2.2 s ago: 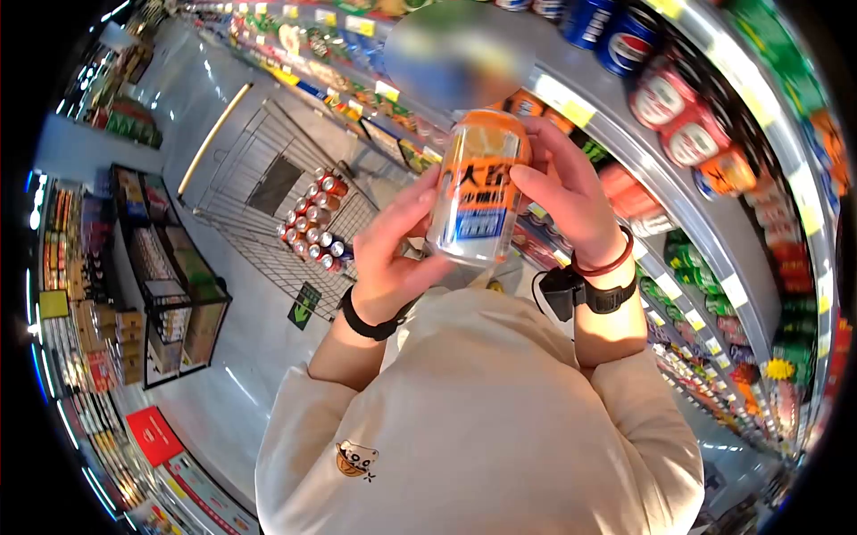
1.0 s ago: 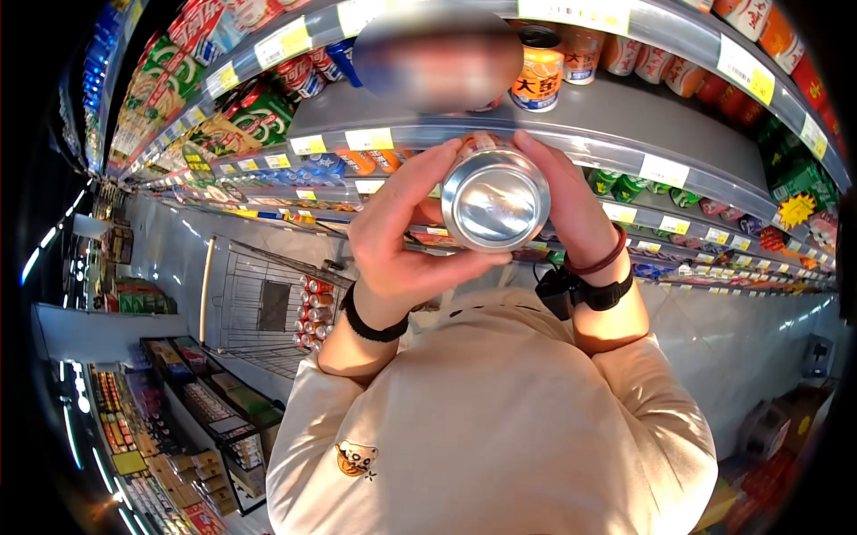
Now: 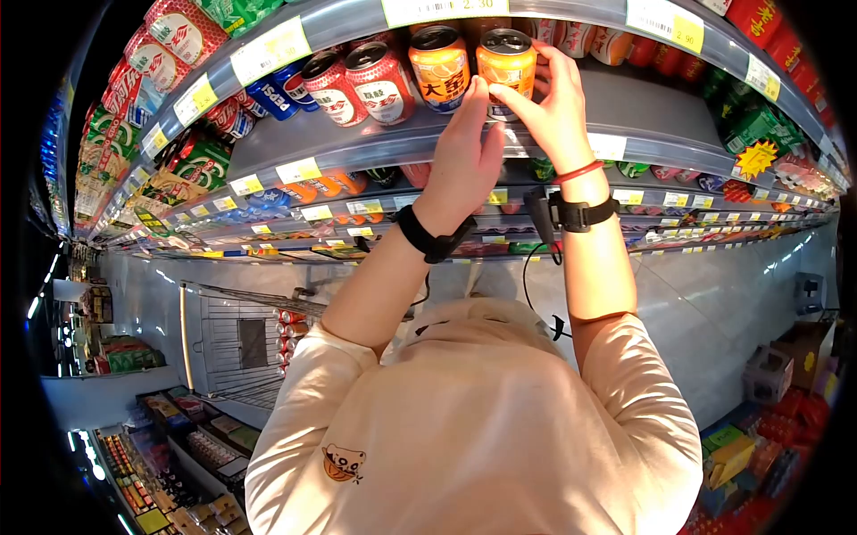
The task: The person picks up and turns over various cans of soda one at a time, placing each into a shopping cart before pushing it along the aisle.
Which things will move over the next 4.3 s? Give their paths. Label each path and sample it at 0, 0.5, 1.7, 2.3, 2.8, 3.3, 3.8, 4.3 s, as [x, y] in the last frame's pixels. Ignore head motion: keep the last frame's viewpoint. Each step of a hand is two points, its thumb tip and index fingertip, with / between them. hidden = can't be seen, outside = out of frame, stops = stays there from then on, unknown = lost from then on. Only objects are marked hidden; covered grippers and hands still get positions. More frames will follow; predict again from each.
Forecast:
orange soda can: [506, 70] [469, 84] stops
red and light blue Coca-Cola can: [324, 374] [324, 374] [324, 374] [324, 374] [324, 374] [325, 376] [257, 397] [222, 374]
left hand: [499, 124]/[484, 82] [354, 233]/[351, 209] [315, 383]/[317, 380] [324, 382]/[326, 381] [322, 379]/[324, 385] [330, 377]/[327, 380] [263, 403]/[252, 400] [238, 385]/[215, 377]
right hand: [493, 87]/[529, 42] [491, 73]/[498, 53] [279, 361]/[282, 359] [310, 350]/[317, 347] [312, 363]/[304, 361] [323, 377]/[313, 375] [243, 394]/[246, 384] [211, 370]/[211, 355]

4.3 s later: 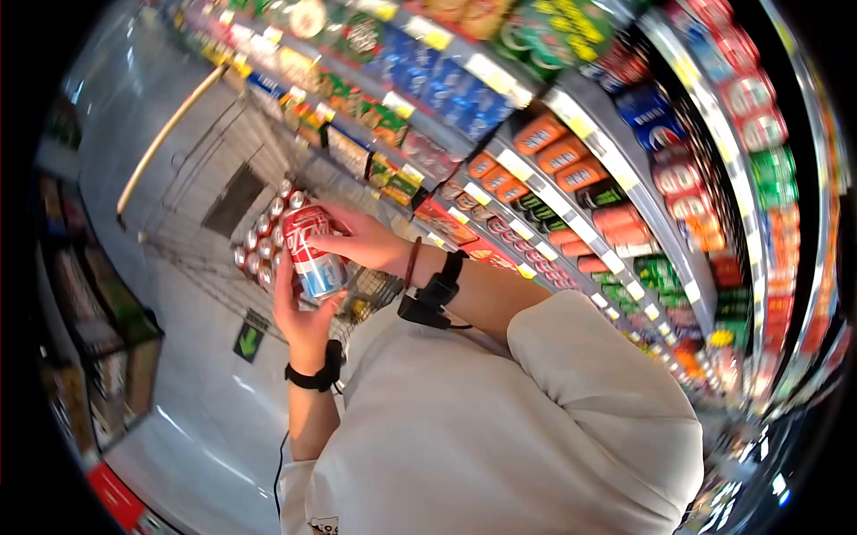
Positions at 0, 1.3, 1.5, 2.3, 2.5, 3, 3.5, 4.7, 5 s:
red and light blue Coca-Cola can: [313, 251] [602, 152] [590, 163] [565, 143] [563, 144] [560, 146] [612, 96] [605, 70] [602, 72]
left hand: [346, 289]/[291, 248] [612, 179]/[607, 140] [597, 154]/[588, 141] [584, 148]/[557, 103] [574, 151]/[545, 104] [575, 152]/[545, 110] [614, 93]/[609, 73] [582, 81]/[595, 72] [433, 151]/[441, 131]
right hand: [314, 238]/[306, 208] [620, 160]/[627, 131] [638, 153]/[628, 127] [588, 158]/[587, 122] [584, 166]/[587, 120] [580, 157]/[577, 122] [632, 107]/[637, 85] [596, 79]/[624, 69] [713, 193]/[723, 184]

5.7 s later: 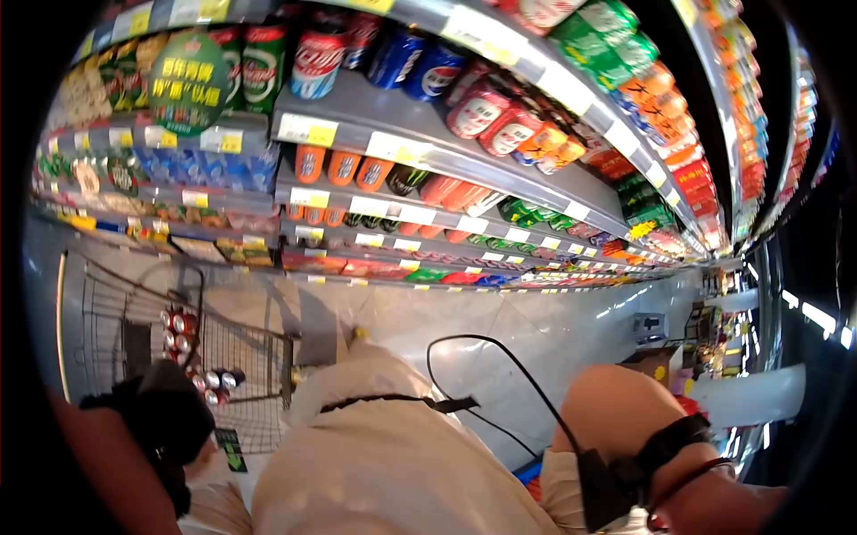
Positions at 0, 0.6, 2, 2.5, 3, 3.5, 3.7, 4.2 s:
red and dark blue Coca-Cola can: [199, 402] [199, 402] [199, 402] [199, 402] [202, 401] [212, 404] [207, 414] [220, 431]

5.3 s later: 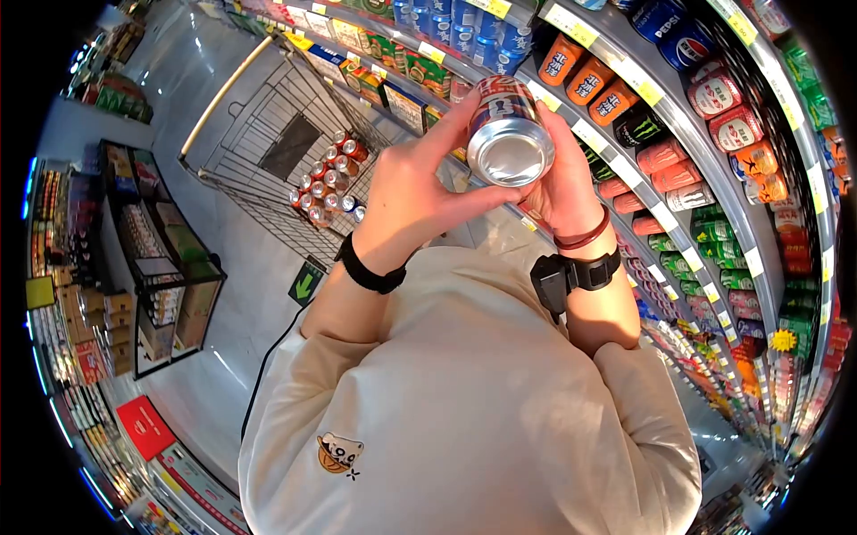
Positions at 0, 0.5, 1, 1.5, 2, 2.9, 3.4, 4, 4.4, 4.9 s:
red and dark blue Coca-Cola can: [508, 131] [483, 108] [489, 127] [534, 86] [643, 15] outside stops
blue Pepsi can: [362, 214] [362, 214] [362, 214] [362, 214] [362, 214] [362, 214] [362, 214] [358, 203] [346, 173] [286, 171]
left hand: [514, 191]/[477, 88] [469, 145]/[438, 55] [466, 168]/[474, 69] [502, 90]/[513, 42] [638, 17]/outside [516, 25]/[526, 18] [295, 197]/[305, 195] [339, 204]/[350, 205] [322, 184]/[323, 178] [286, 189]/[254, 146]
right hand: [545, 98]/[496, 101] [513, 83]/[463, 94] [527, 106]/[484, 92] [564, 64]/[572, 51] [649, 17]/[676, 9] [618, 3]/[645, 11] [410, 117]/[410, 117] [348, 204]/[354, 195] [340, 185]/[342, 162] [285, 122]/[278, 142]

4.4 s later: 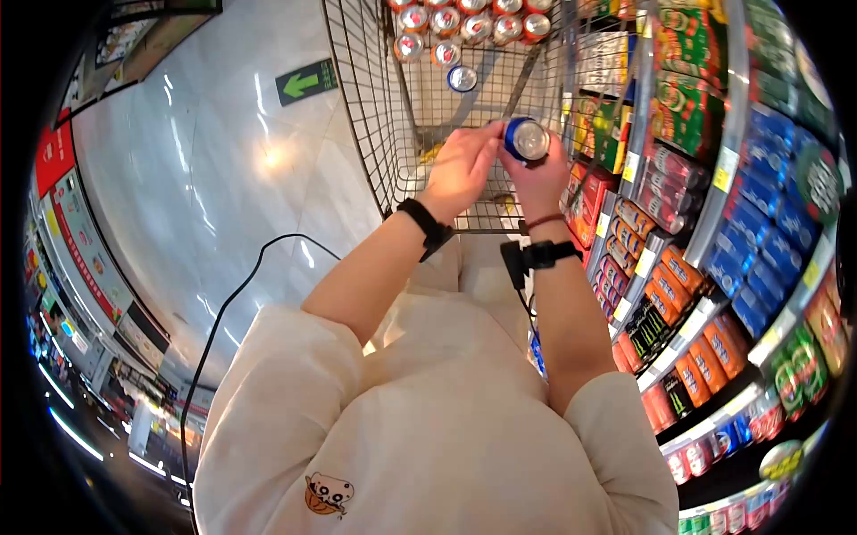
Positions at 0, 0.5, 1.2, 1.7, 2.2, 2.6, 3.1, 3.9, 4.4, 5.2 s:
blue Pepsi can: [526, 139] [575, 401] outside [558, 532] [596, 488] [682, 460] [708, 478] [733, 442] stops
left hand: [494, 141]/[499, 119] [544, 453]/[631, 499] outside outside [582, 525]/outside [626, 503]/[687, 509] [706, 484]/[717, 487] [718, 458]/[727, 460] [622, 383]/[638, 380] [456, 80]/[438, 72]
right hand: [504, 147]/[541, 123] [697, 376]/[648, 346] outside outside [661, 480]/[647, 464] [687, 477]/[709, 444] [699, 494]/[708, 495] [728, 455]/[728, 462] [696, 335]/[698, 325] [470, 91]/[478, 65]

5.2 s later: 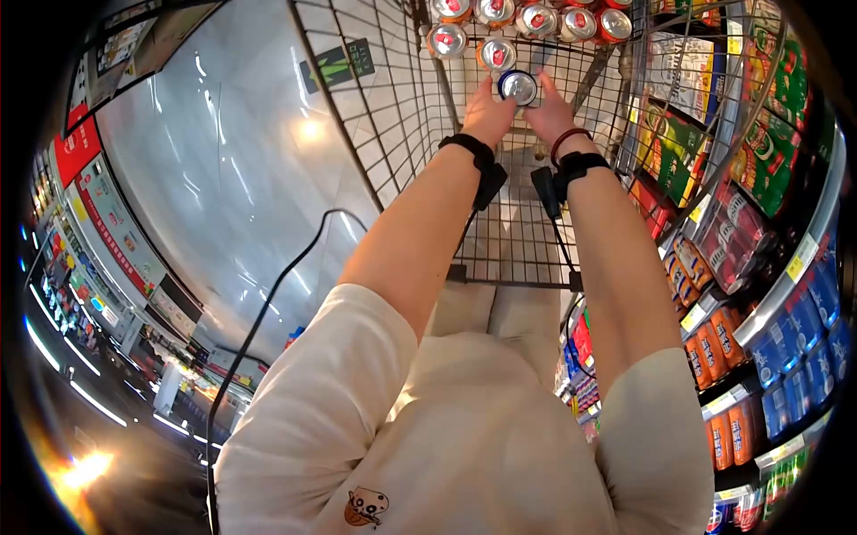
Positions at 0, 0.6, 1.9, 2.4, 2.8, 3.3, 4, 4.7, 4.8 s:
blue Pepsi can: [518, 90] [649, 256] hidden hidden hidden hidden outside outside hidden
left hand: [510, 94]/[486, 78] [574, 298]/[626, 236] unknown
right hand: [526, 106]/[538, 70] [619, 279]/[694, 237] unknown

